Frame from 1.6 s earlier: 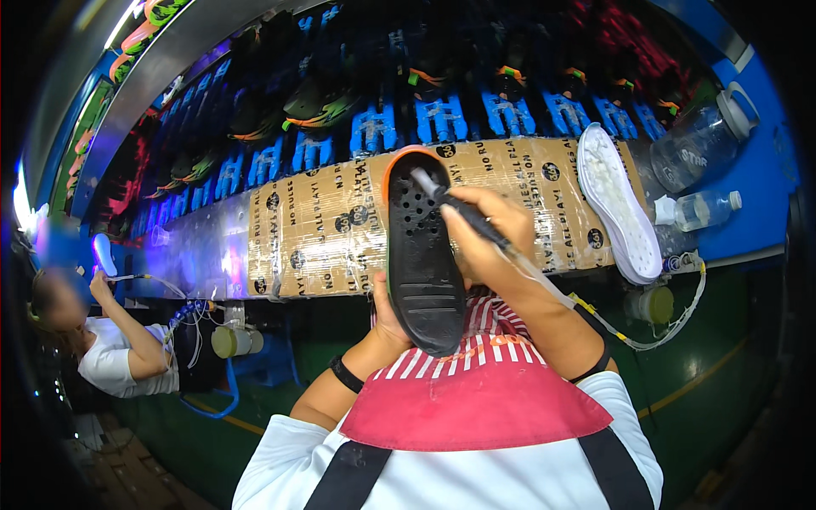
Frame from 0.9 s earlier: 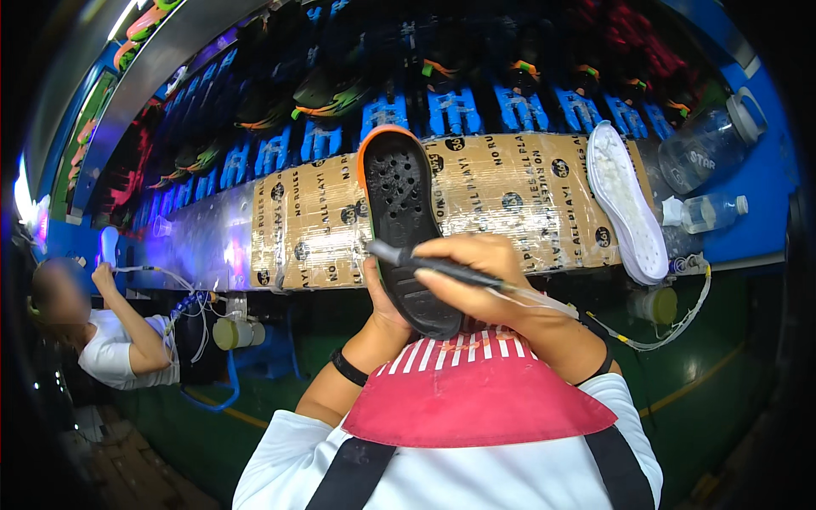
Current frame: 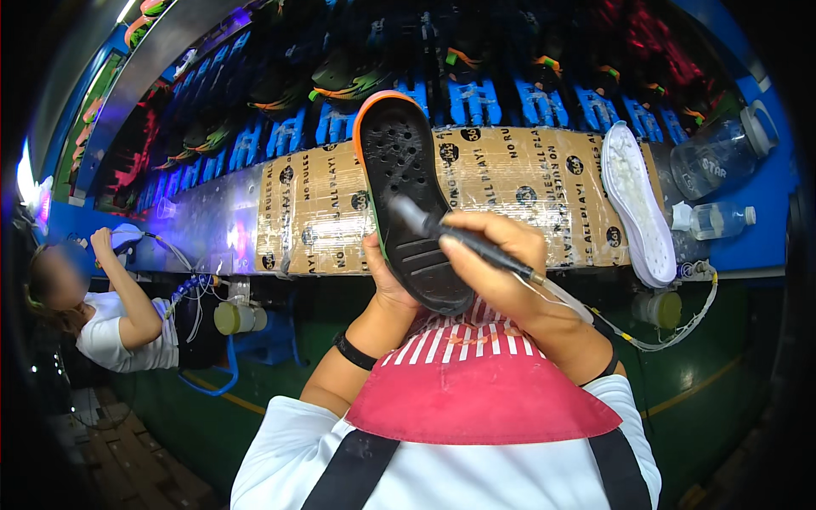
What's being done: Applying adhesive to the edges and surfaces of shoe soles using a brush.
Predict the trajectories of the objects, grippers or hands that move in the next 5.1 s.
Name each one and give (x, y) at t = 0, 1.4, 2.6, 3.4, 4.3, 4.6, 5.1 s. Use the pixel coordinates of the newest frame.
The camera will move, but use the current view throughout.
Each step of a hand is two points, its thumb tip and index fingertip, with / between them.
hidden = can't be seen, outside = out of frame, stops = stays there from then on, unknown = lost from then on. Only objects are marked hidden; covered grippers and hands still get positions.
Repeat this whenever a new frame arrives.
black shoe sole with orange and green rim: (408, 204) (366, 177) (442, 260) (446, 245) (400, 192) (396, 134) hidden
black-handled glue brush with feed tube: (469, 241) (451, 282) (459, 323) (479, 255) (530, 206) (545, 203) (558, 210)
left hand: (362, 234)/(418, 206) (310, 216)/(389, 177) (437, 218)/(445, 230) (418, 204)/(437, 218) (349, 221)/(406, 202) (328, 193)/(390, 158) unknown
right hand: (450, 245)/(452, 224) (442, 298)/(431, 275) (450, 328)/(434, 319) (469, 268)/(465, 246) (520, 216)/(522, 198) (536, 207)/(538, 192) (548, 211)/(549, 196)

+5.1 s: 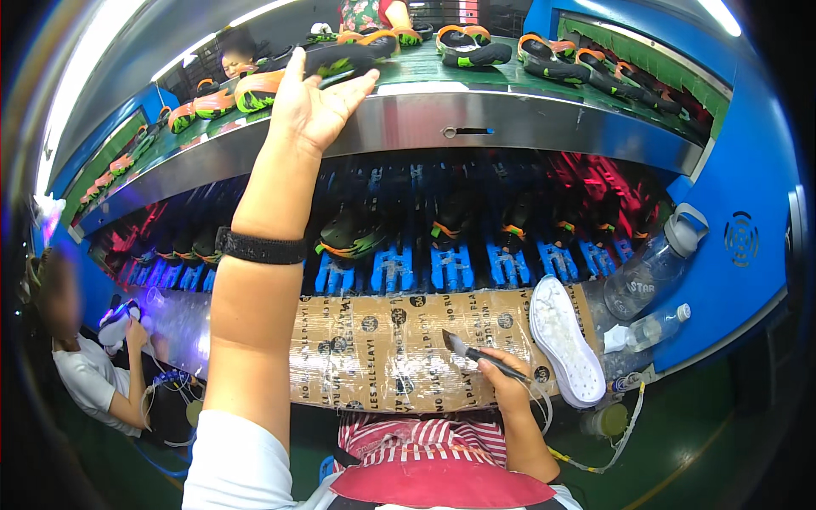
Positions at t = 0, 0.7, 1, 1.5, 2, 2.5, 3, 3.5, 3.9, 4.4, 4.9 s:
black shoe sole with orange and green rim: (338, 60) (356, 56) (356, 56) (356, 56) hidden hidden hidden hidden hidden hidden hidden
black shoe sole with orange and green rim: (264, 89) (259, 89) (251, 137) (319, 258) (393, 337) (407, 355) (387, 340) (356, 329) (358, 323) (415, 343) (430, 384)
black-handled glue brush with feed tube: (490, 361) (490, 362) (489, 361) (494, 363) (468, 368) (428, 399) (418, 401) (418, 420) (417, 427) (420, 422) (405, 437)
left hand: (299, 50)/(333, 64) (246, 79)/(239, 81) (158, 183)/(174, 160) (284, 293)/(334, 254) (361, 351)/(406, 343) (382, 369)/(419, 364) (359, 360)/(399, 348) (333, 348)/(381, 334) (321, 353)/(376, 336) (356, 357)/(388, 351) (401, 373)/(414, 374)
right hand: (480, 363)/(482, 350) (483, 364)/(484, 352) (482, 363)/(482, 350) (490, 371)/(491, 353) (461, 371)/(461, 354) (418, 395)/(416, 377) (410, 405)/(410, 389) (409, 426)/(401, 409) (410, 437)/(398, 420) (412, 436)/(401, 419) (406, 444)/(393, 433)

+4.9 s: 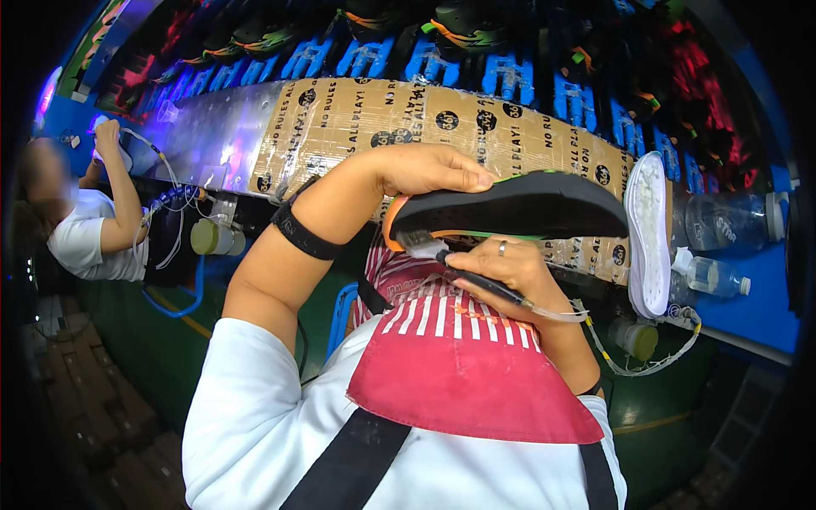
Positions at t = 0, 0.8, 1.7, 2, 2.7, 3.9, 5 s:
black shoe sole with orange and green rim: (507, 210) (421, 150) (472, 203) (457, 194) (461, 190) (441, 160) (418, 138)
black-handled glue brush with feed tube: (469, 272) (545, 223) (542, 173) (517, 197) (496, 201) (518, 203) (484, 218)
left hand: (486, 181)/(493, 190) (399, 134)/(438, 119) (418, 186)/(485, 198) (410, 180)/(467, 188) (408, 180)/(468, 186) (382, 167)/(450, 151) (363, 155)/(435, 133)
right hand: (466, 282)/(457, 262) (541, 242)/(548, 214) (528, 166)/(543, 155) (499, 188)/(509, 170) (481, 202)/(489, 181) (499, 201)/(506, 181) (466, 228)/(471, 204)

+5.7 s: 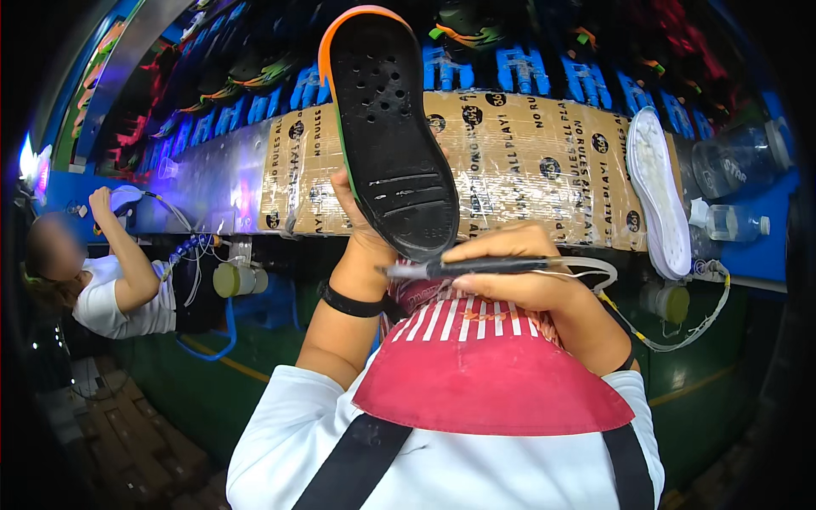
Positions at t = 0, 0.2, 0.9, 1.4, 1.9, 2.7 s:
black shoe sole with orange and green rim: (389, 138) (403, 135) (483, 180) (470, 221) (455, 219) (471, 209)
black-handled glue brush with feed tube: (472, 266) (470, 265) (471, 278) (485, 291) (481, 270) (517, 214)
left hand: (332, 170)/(408, 122) (326, 161)/(407, 122) (427, 154)/(475, 157) (467, 182)/(482, 189) (460, 181)/(468, 191) (438, 172)/(464, 185)
right hand: (462, 279)/(450, 253) (462, 275)/(452, 249) (464, 290)/(451, 267) (478, 301)/(464, 283) (481, 287)/(466, 274) (510, 221)/(505, 205)

